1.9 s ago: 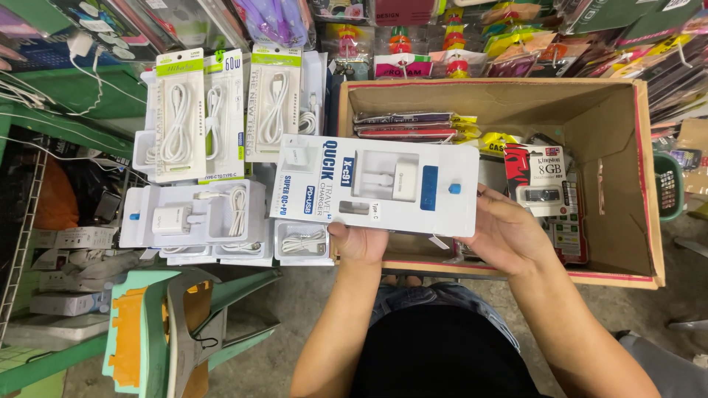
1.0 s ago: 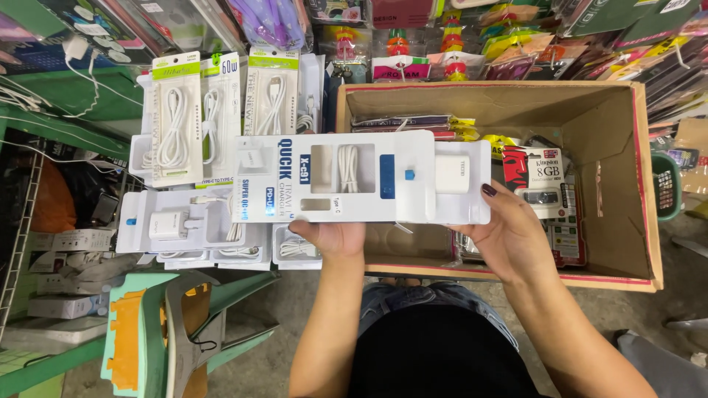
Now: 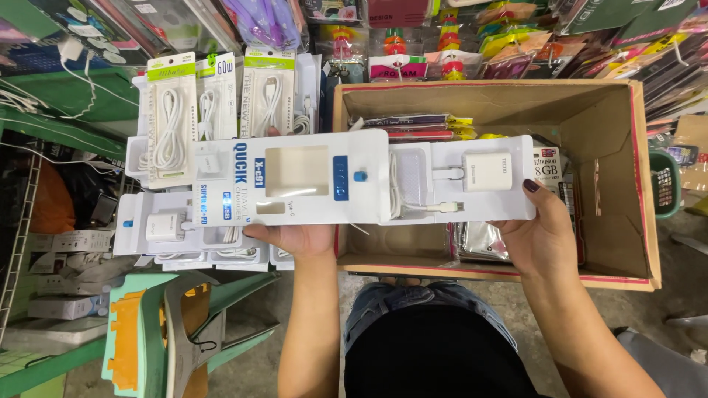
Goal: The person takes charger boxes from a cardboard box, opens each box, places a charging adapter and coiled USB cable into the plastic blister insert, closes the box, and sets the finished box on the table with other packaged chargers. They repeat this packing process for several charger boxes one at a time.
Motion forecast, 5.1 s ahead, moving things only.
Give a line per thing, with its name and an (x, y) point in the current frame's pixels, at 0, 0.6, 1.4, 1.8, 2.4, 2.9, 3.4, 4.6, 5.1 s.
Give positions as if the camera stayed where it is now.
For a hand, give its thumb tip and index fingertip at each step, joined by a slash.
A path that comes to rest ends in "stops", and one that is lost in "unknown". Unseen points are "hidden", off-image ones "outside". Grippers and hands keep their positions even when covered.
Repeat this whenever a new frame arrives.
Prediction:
white and blue charger box: (291, 180) (331, 162) (435, 219) (439, 212) (434, 209) (434, 207) (437, 205) (432, 199) (431, 198)
white plastic blister tray: (445, 181) (525, 165) (447, 194) (442, 194) (439, 195) (441, 199) (444, 197) (438, 189) (433, 188)
white charging adapter: (488, 171) (566, 148) (443, 159) (435, 162) (428, 165) (435, 169) (440, 172) (496, 164) (460, 205)
coiled white USB cable: (397, 188) (468, 180) (446, 250) (447, 249) (447, 252) (447, 254) (450, 251) (443, 245) (437, 245)
left hand: (246, 232)/(253, 147) (284, 162)/(295, 140) (407, 187)/(413, 153) (419, 204)/(402, 148) (414, 210)/(392, 140) (419, 211)/(402, 141) (422, 210)/(404, 141) (410, 206)/(388, 137) (410, 203)/(388, 135)
right hand: (534, 184)/(506, 168) (615, 156)/(589, 127) (474, 120)/(459, 121) (455, 131)/(451, 116) (462, 182)/(454, 145) (458, 193)/(455, 148) (455, 195)/(462, 156) (507, 185)/(504, 146) (462, 230)/(453, 191)

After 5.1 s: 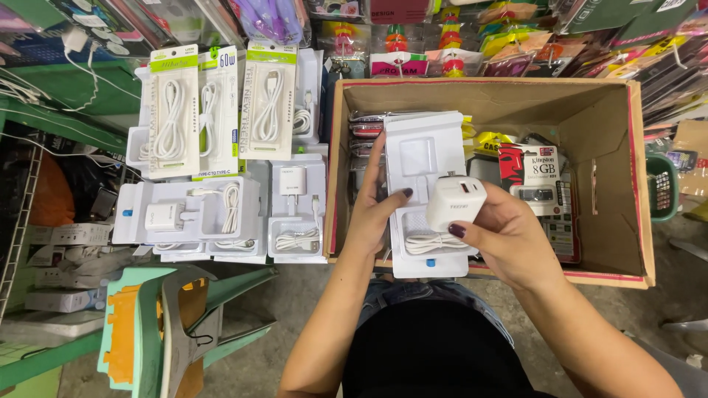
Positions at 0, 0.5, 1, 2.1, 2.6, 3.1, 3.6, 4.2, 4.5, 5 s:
white charging adapter: (456, 203) (453, 212) (456, 219) (461, 208) (485, 173) (454, 163) (429, 161) (422, 153) (429, 153) (425, 159)
left hand: (406, 202)/(384, 134) (406, 202)/(383, 134) (406, 203)/(383, 135) (406, 202)/(381, 136) (403, 199)/(380, 132) (407, 202)/(383, 134) (410, 203)/(389, 136) (409, 201)/(386, 133) (412, 201)/(393, 132) (416, 182)/(393, 136)
right hand: (458, 229)/(449, 189) (451, 233)/(455, 189) (455, 237)/(458, 199) (467, 225)/(466, 213) (510, 188)/(476, 158) (461, 173)/(469, 138) (433, 166)/(441, 142) (447, 163)/(477, 115) (448, 168)/(451, 130) (437, 174)/(442, 133)

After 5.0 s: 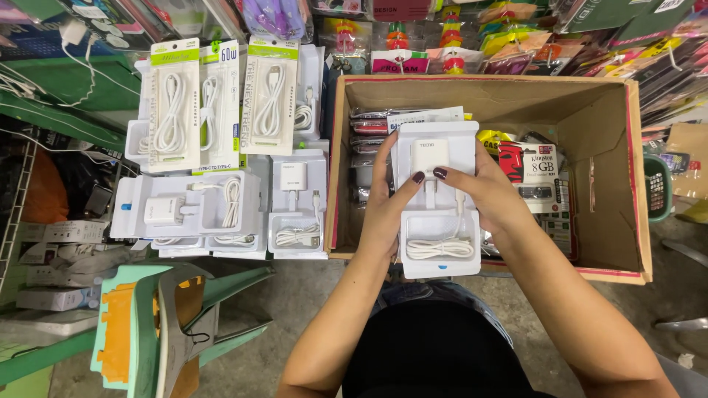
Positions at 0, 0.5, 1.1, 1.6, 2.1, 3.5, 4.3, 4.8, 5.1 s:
white and blue charger box: (431, 192) (430, 188) (408, 173) (413, 176) (418, 173) (414, 178) stops
white plastic blister tray: (439, 196) (439, 194) (424, 185) (425, 188) (431, 187) (432, 192) (424, 187) stops
white charging adapter: (430, 157) (430, 154) (414, 150) (415, 155) (422, 153) (427, 157) (414, 151) stops
coiled white USB cable: (440, 248) (443, 244) (429, 237) (425, 242) (486, 202) (500, 195) (516, 181) (538, 199) (524, 192)
left hand: (422, 179)/(398, 133) (421, 187)/(395, 129) (405, 186)/(374, 127) (406, 190)/(379, 130) (409, 188)/(385, 127) (412, 191)/(393, 129) (404, 186)/(380, 127) stops
right hand: (442, 172)/(447, 132) (445, 170)/(446, 130) (446, 251)/(438, 231) (446, 251)/(437, 234) (502, 207)/(491, 185) (481, 204)/(484, 186) (499, 216)/(494, 199) (507, 236)/(513, 228) (486, 223)/(492, 211)

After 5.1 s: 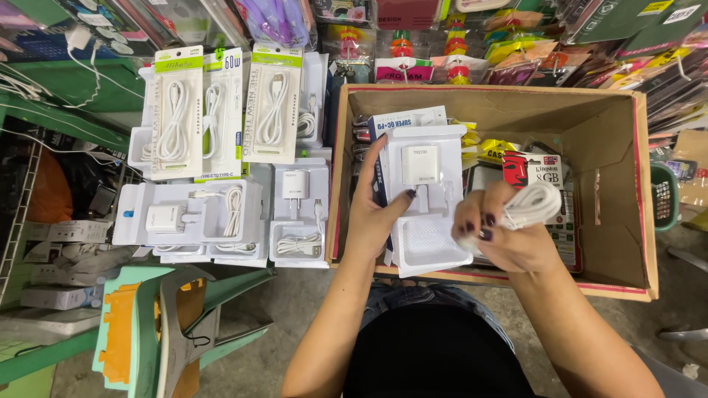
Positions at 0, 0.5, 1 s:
coiled white USB cable: (529, 207) (499, 191) (468, 202)
right hand: (490, 237)/(496, 224) (529, 178)/(484, 190) (485, 216)/(484, 186)

